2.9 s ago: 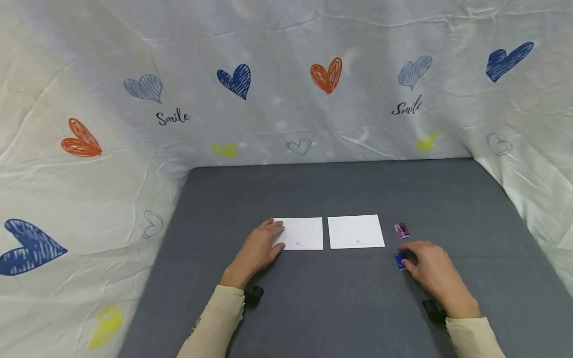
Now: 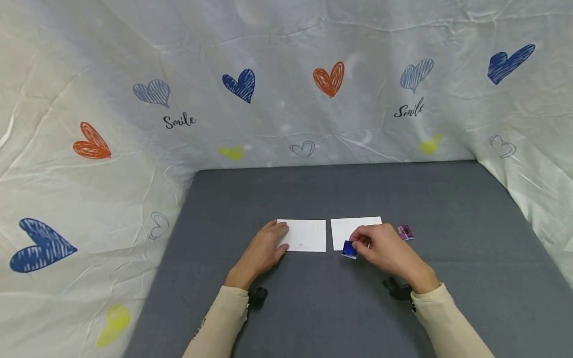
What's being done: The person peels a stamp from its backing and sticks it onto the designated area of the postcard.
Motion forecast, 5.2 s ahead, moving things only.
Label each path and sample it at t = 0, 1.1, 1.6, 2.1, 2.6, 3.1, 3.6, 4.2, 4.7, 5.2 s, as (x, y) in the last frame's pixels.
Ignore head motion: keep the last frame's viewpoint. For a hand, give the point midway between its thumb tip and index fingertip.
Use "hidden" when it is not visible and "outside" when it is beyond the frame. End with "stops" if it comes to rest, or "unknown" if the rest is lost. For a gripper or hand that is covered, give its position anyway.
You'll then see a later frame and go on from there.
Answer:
blue stamp: (349, 250) (341, 247) (337, 249) (332, 252) (329, 248) stops
left hand: (272, 234) (293, 233) (309, 241) (313, 247) (308, 245) (309, 246) (308, 244) (306, 241) (307, 243) (309, 245)
right hand: (335, 241) (326, 241) (321, 241) (316, 244) (318, 244) (316, 247) stops

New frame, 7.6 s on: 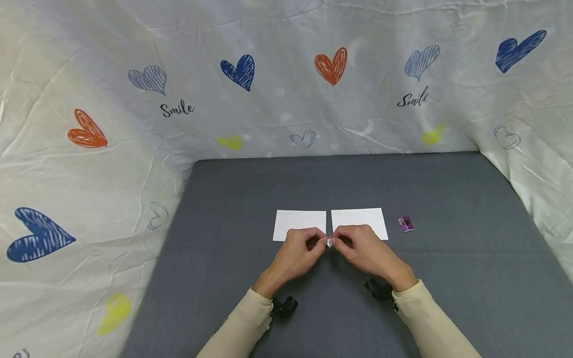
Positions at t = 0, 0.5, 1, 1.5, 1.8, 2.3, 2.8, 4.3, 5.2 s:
blue stamp: (328, 242) (327, 241) (327, 239) (325, 238) (324, 238) (323, 237) (322, 237) (318, 235) (317, 235)
white stamp backing paper: (329, 243) (330, 241) (332, 240) (332, 240) (333, 240) (333, 239) (335, 238) (343, 237) (360, 243)
left hand: (309, 240) (307, 240) (305, 238) (303, 238) (303, 237) (300, 237) (299, 236) (293, 234) (291, 234)
right hand: (313, 241) (316, 240) (318, 240) (320, 239) (320, 238) (322, 237) (324, 237) (334, 237) (349, 243)

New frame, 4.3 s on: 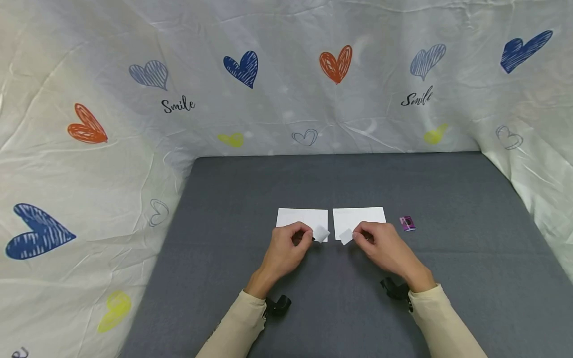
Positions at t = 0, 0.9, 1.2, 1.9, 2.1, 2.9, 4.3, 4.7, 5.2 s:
white stamp backing paper: (346, 237) (362, 242) (363, 250) (369, 262) stops
right hand: (336, 236) (351, 242) (352, 248) (360, 258) (362, 260) (353, 246) (308, 241) stops

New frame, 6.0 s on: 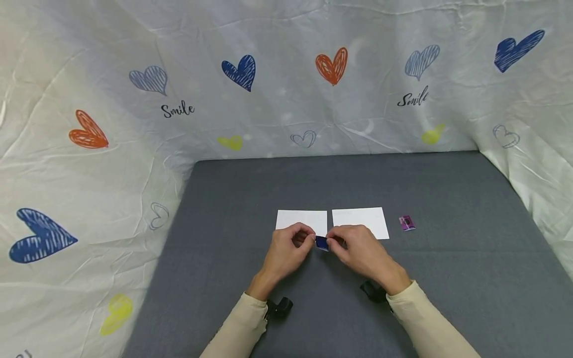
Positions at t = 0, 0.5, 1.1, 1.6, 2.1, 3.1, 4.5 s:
blue stamp: (321, 243) (321, 243) (320, 236) (319, 226) (319, 219) stops
left hand: (297, 234) (297, 235) (297, 228) (294, 219) (295, 211) stops
right hand: (309, 239) (310, 237) (310, 228) (308, 219) (309, 213) stops

